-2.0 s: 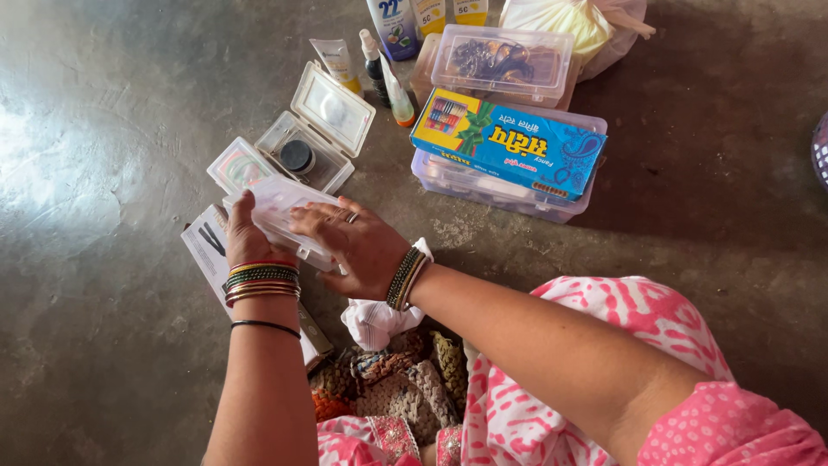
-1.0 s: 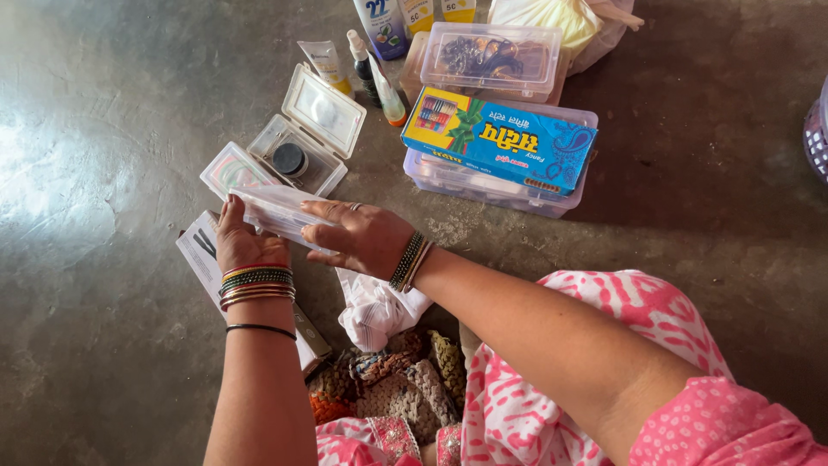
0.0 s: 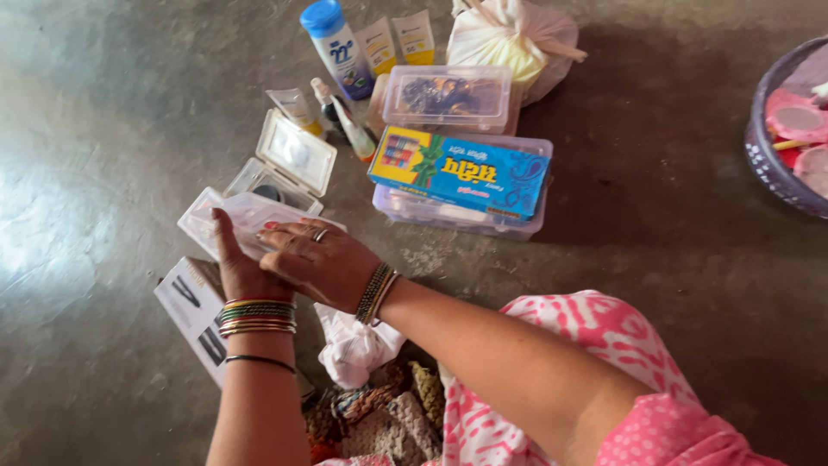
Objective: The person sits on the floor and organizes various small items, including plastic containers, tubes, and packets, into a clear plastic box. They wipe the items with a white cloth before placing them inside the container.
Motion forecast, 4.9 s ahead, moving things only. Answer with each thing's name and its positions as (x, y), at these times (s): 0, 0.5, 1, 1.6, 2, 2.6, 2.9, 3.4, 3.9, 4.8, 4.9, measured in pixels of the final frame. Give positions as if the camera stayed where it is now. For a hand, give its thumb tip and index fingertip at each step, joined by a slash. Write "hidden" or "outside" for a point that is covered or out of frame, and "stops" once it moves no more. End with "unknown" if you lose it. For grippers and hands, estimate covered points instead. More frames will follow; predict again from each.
clear plastic box with red-dot card: (269, 228) (238, 235) (267, 221) (419, 131) (461, 121) (468, 119) stops
clear yellowish hinged box: (287, 168) (287, 168) (287, 168) (287, 168) (287, 168) (287, 168) (287, 168) (287, 168) (287, 168) (327, 239) (326, 239)
white hair straightener carton: (213, 330) (213, 330) (213, 330) (213, 330) (213, 330) (213, 330) (213, 330) (228, 344) (240, 348) stops
left hand: (212, 215)/(257, 199) (193, 244)/(226, 202) (209, 223)/(237, 185) (387, 160)/(358, 149) (378, 164)/(358, 145) (318, 310)/(300, 271) (333, 313)/(291, 283) (287, 324)/(218, 326) (319, 267)/(282, 242) (367, 291)/(358, 295) (367, 294)/(357, 297)
right hand: (281, 278)/(269, 261) (271, 296)/(257, 236) (314, 292)/(334, 206) (461, 190)/(471, 133) (410, 179)/(417, 115) (327, 310)/(276, 271) (337, 349)/(308, 289) (346, 339)/(311, 285) (346, 316)/(316, 262) (357, 256)/(373, 244) (357, 248)/(374, 237)

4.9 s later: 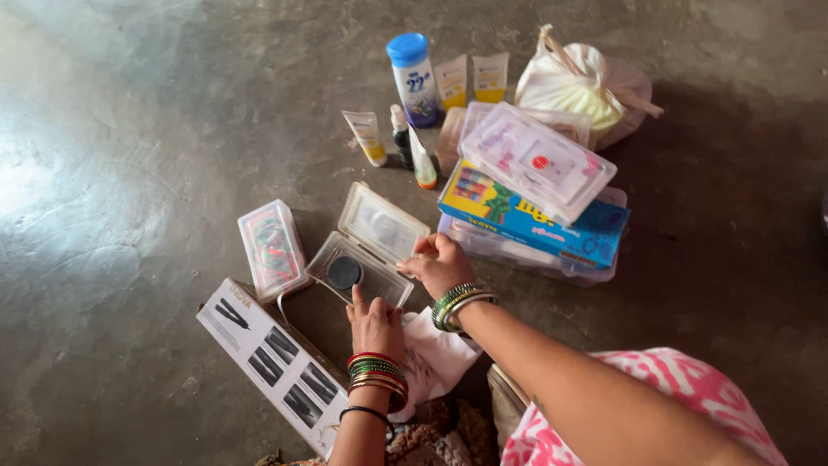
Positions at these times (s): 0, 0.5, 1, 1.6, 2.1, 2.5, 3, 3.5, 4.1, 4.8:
clear yellowish hinged box: (370, 250) (409, 241) (391, 236) (388, 236) (384, 232) (385, 234) (376, 228) (382, 233) stops
small round jar with black lid: (343, 272) (343, 272) (343, 272) hidden hidden hidden hidden (362, 268) (358, 271) (356, 256)
white cloth: (433, 359) (433, 359) (392, 314) (377, 274) (386, 242) (401, 235) (407, 233) (389, 250) (368, 246) (387, 266)
left hand: (397, 308)/(386, 311) (457, 328)/(444, 280) (389, 315)/(373, 319) (351, 269)/(340, 257) (358, 238)/(364, 232) (366, 245)/(364, 235) (384, 273)/(374, 239) (371, 275)/(356, 249) (343, 247)/(372, 228) (334, 254)/(361, 244)
right hand: (401, 262)/(416, 252) (455, 229)/(472, 229) (443, 216)/(433, 236) (392, 230)/(390, 236) (380, 252)/(398, 234) (403, 247)/(406, 227) (400, 269)/(398, 238) (390, 300)/(384, 259) (360, 266)/(368, 239) (385, 237)/(383, 240)

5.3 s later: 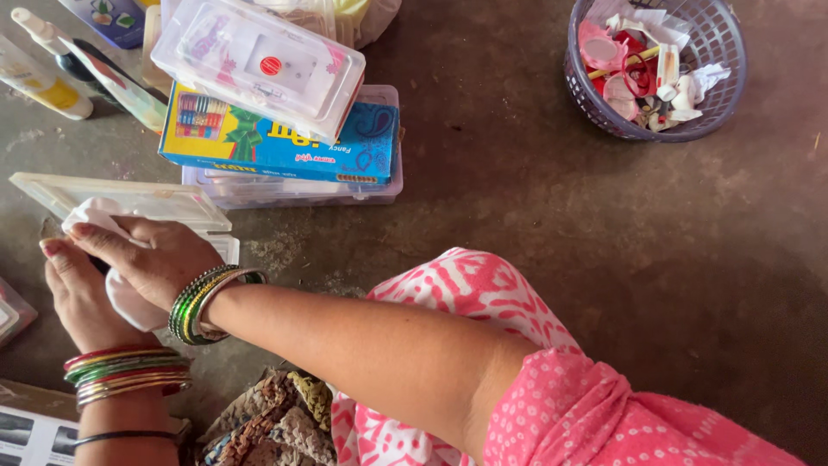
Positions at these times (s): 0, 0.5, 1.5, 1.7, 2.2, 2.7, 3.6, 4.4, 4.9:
clear yellowish hinged box: (140, 217) (140, 217) (140, 217) (140, 217) (140, 217) (140, 217) (195, 246) (91, 316) (96, 306)
small round jar with black lid: (96, 261) (115, 253) (81, 311) (46, 344) (50, 372) (54, 401) (129, 355) stops
white cloth: (119, 259) (146, 266) (147, 299) (136, 336) (83, 396) (154, 382) (258, 313) (181, 316) (186, 300)
left hand: (48, 251)/(78, 229) (74, 238)/(112, 220) (28, 259)/(104, 265) outside/(78, 304) outside/(44, 309) outside/(62, 336) (167, 310)/(114, 304) (112, 317)/(122, 298) (102, 311)/(122, 295)
right hand: (77, 231)/(93, 237) (137, 229)/(160, 244) (96, 257)/(120, 266) (35, 322)/(66, 291) (20, 339)/(70, 319) (85, 338)/(132, 322) (227, 313)/(253, 285) (160, 291)/(152, 268) (160, 290)/(153, 266)

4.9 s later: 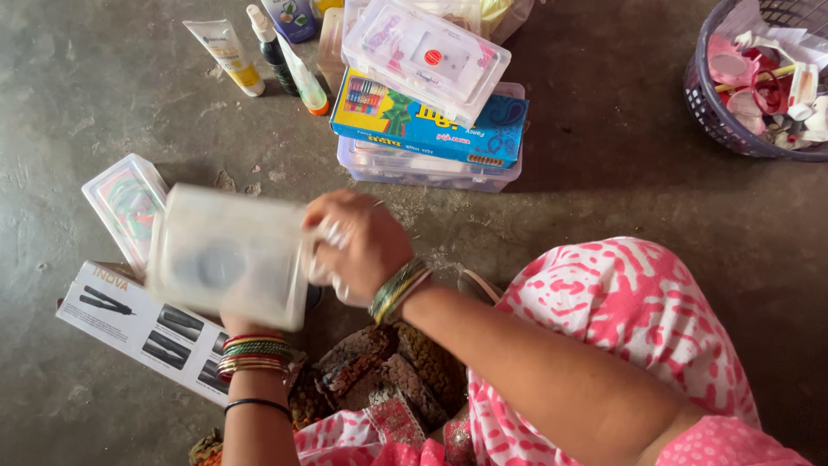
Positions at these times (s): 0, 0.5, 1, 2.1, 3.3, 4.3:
clear yellowish hinged box: (233, 256) (293, 228) (292, 223) (270, 162) (254, 159) (260, 153)
white cloth: (331, 259) (376, 301) (266, 230) (217, 196) (145, 193) (190, 215)
left hand: (235, 262)/(246, 251) (249, 251)/(238, 239) (235, 259)/(206, 238) (273, 255)/(262, 216) (146, 271)/(182, 202) (188, 256)/(237, 210)
right hand: (312, 246)/(310, 224) (344, 269)/(379, 269) (307, 223)/(297, 204) (216, 261)/(210, 239) (207, 267)/(175, 204) (217, 263)/(206, 227)

